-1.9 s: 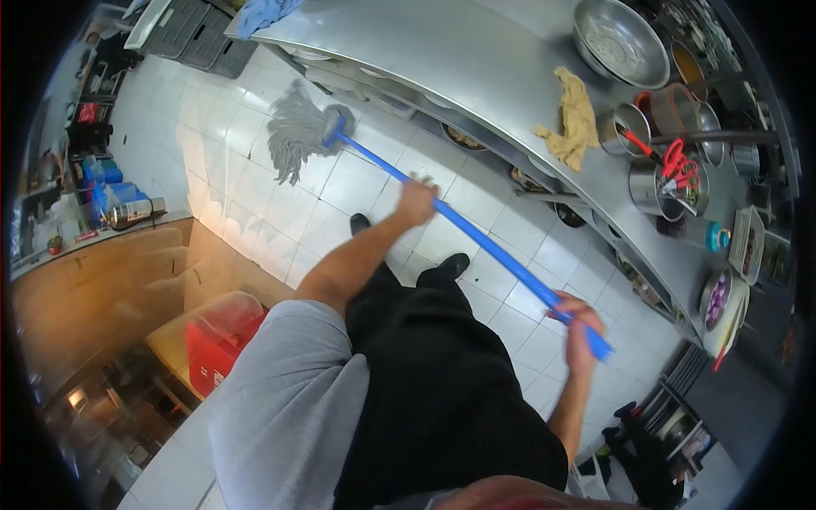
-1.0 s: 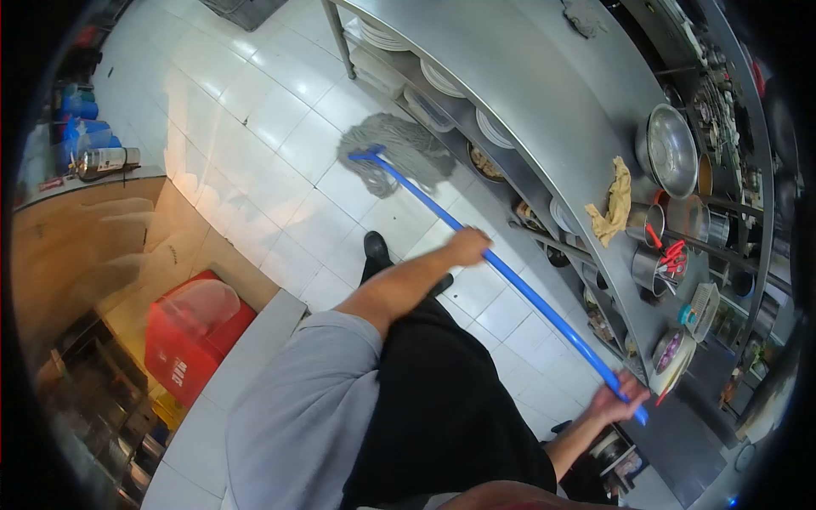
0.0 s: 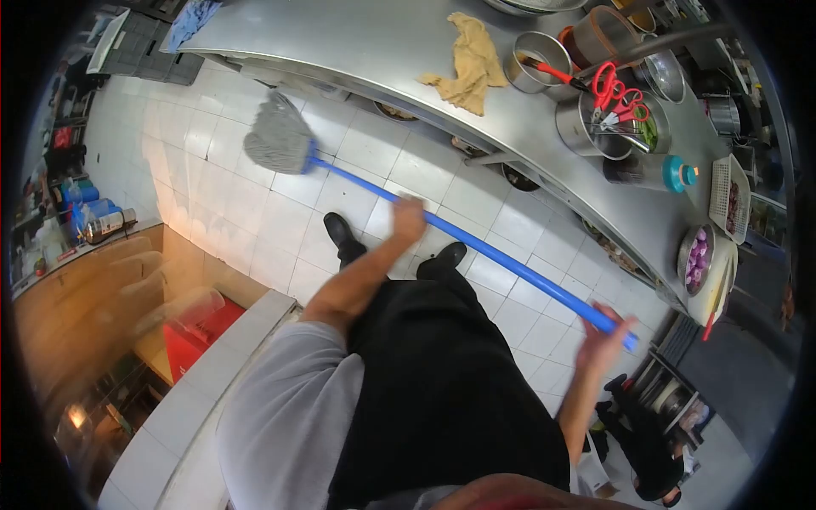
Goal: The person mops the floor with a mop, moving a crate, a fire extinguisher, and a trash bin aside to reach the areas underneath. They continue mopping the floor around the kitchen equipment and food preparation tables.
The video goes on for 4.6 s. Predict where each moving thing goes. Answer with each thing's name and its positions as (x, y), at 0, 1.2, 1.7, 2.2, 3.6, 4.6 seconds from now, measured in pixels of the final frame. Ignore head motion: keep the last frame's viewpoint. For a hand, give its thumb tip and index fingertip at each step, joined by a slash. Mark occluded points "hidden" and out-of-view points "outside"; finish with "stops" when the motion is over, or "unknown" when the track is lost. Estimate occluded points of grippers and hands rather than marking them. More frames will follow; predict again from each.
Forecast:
blue-handled string mop: (383, 193) (239, 164) (372, 208) (455, 271) (419, 268) (233, 305)
left hand: (420, 213)/(421, 208) (257, 164)/(253, 149) (431, 226)/(430, 221) (525, 311)/(519, 300) (501, 278)/(494, 267) (261, 288)/(249, 287)
right hand: (636, 323)/(604, 311) (268, 235)/(267, 224) (594, 322)/(587, 317) (714, 446)/(693, 442) (726, 417)/(701, 418) (274, 321)/(279, 325)

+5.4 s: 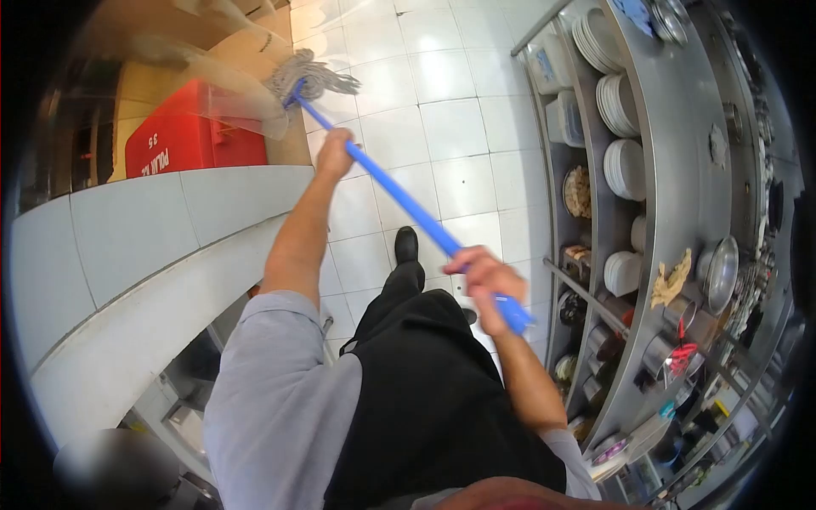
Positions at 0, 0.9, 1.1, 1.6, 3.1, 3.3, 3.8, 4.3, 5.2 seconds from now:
blue-handled string mop: (354, 152) (628, 269) (621, 199) (509, 88) (571, 130) (478, 90) (379, 156) (561, 324) (397, 351)
left hand: (359, 144)/(349, 143) (584, 219)/(583, 211) (602, 220)/(608, 209) (538, 129)/(531, 125) (603, 184)/(601, 176) (528, 131)/(519, 129) (359, 154)/(353, 140) (552, 320)/(550, 315) (447, 327)/(437, 331)
right hand: (471, 289)/(471, 292) (664, 441)/(658, 416) (680, 406)/(671, 393) (755, 223)/(744, 231) (760, 317)/(746, 323) (753, 232)/(735, 240) (507, 258)/(508, 265) (652, 459)/(638, 456) (640, 393)/(621, 398)

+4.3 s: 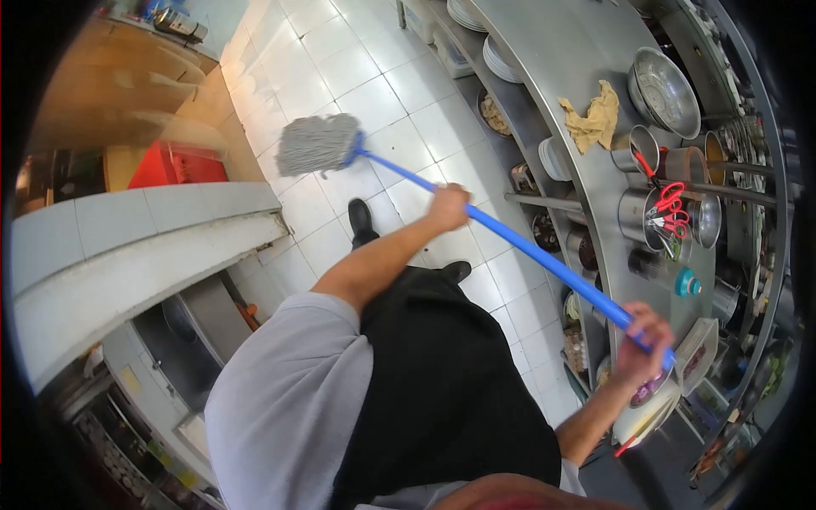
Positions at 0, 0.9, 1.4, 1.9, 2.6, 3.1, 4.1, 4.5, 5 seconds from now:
blue-handled string mop: (425, 184) (298, 273) (316, 316) (507, 301) (429, 310) (353, 334) (610, 418) (566, 348) (530, 320)
left hand: (467, 212)/(463, 208) (359, 253)/(354, 261) (329, 305)/(321, 302) (552, 279)/(540, 281) (499, 293)/(485, 295) (338, 316)/(322, 311) (576, 365)/(570, 357) (536, 285)/(530, 277) (503, 277)/(515, 249)
right hand: (672, 337)/(644, 341) (519, 186)/(505, 214) (402, 315)/(409, 319) (713, 451)/(699, 436) (713, 409)/(690, 404) (430, 356)/(422, 353) outside (594, 461)/(581, 459) (540, 404)/(544, 400)

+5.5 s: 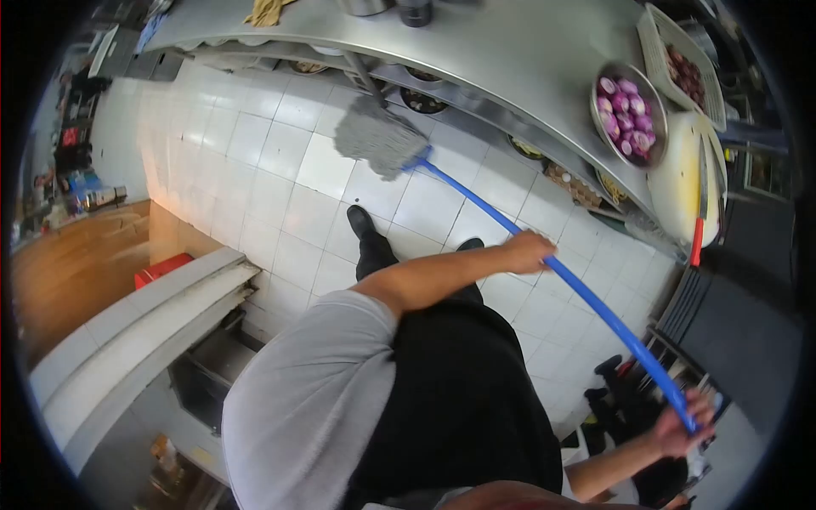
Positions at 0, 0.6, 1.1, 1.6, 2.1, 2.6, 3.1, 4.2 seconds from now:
blue-handled string mop: (497, 217) (344, 141) (218, 145) (328, 181) (473, 254) (229, 209) (229, 261) (307, 306)
left hand: (547, 272)/(544, 257) (412, 168)/(412, 165) (254, 151)/(253, 141) (394, 192)/(384, 169) (543, 287)/(536, 276) (291, 185)/(291, 181) (274, 249)/(259, 234) (360, 279)/(357, 278)
right hand: (712, 427)/(696, 424) (656, 287)/(621, 305) (259, 175)/(260, 172) (527, 266)/(523, 266) (735, 434)/(714, 425) (350, 213)/(335, 230) (292, 308)/(291, 307) (467, 275)/(471, 301)

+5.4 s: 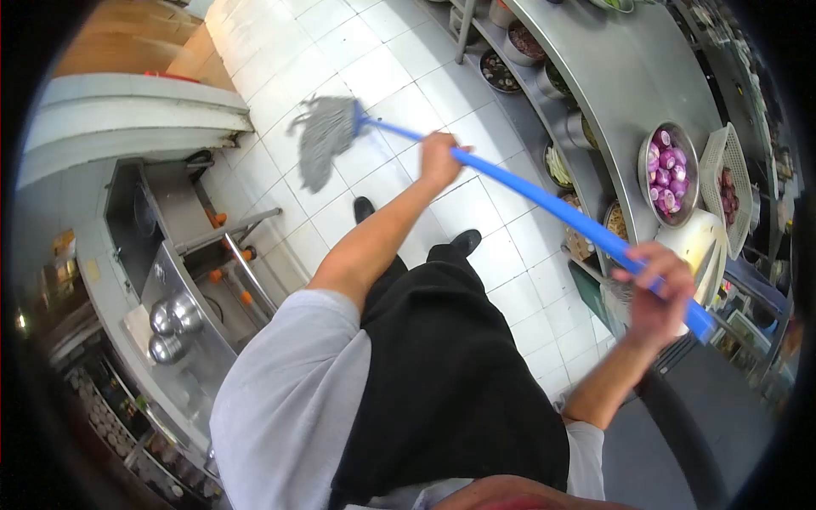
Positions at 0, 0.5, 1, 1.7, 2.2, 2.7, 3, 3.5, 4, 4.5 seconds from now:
blue-handled string mop: (416, 136) (452, 143) (297, 259) (517, 281) (585, 244) (364, 315) (340, 324) (522, 374) (585, 352) (589, 412)
left hand: (470, 150)/(455, 154) (522, 153)/(517, 148) (318, 251)/(315, 253) (503, 246)/(490, 259) (623, 257)/(621, 252) (429, 274)/(421, 283) (334, 307)/(326, 305) (506, 322)/(497, 317) (564, 332)/(575, 318) (572, 425)/(580, 420)

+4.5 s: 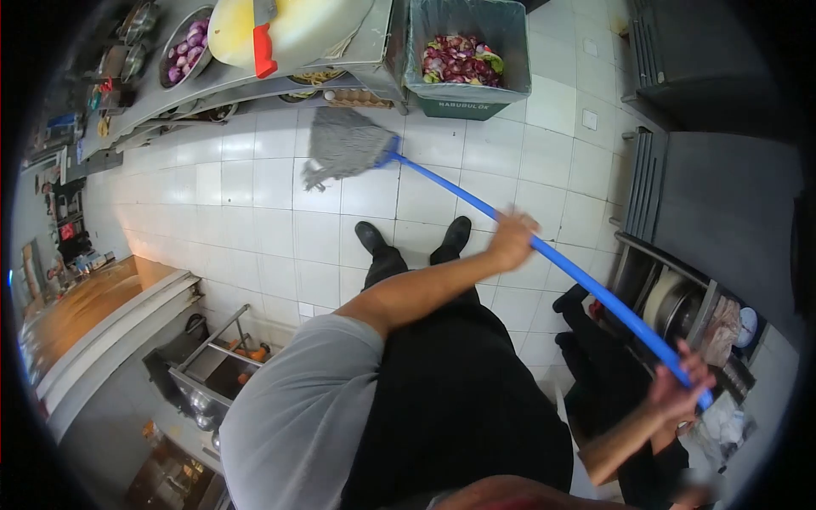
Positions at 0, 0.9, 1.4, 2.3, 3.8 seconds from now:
blue-handled string mop: (485, 209) (213, 198) (152, 236) (571, 245) (510, 258)
left hand: (533, 247)/(535, 232) (287, 189)/(286, 185) (188, 191)/(184, 198) (608, 289)/(609, 280) (567, 261)/(558, 253)
right hand: (712, 381)/(689, 378) (274, 261)/(289, 250) (235, 328)/(218, 293) (750, 423)/(738, 416) (762, 337)/(742, 344)

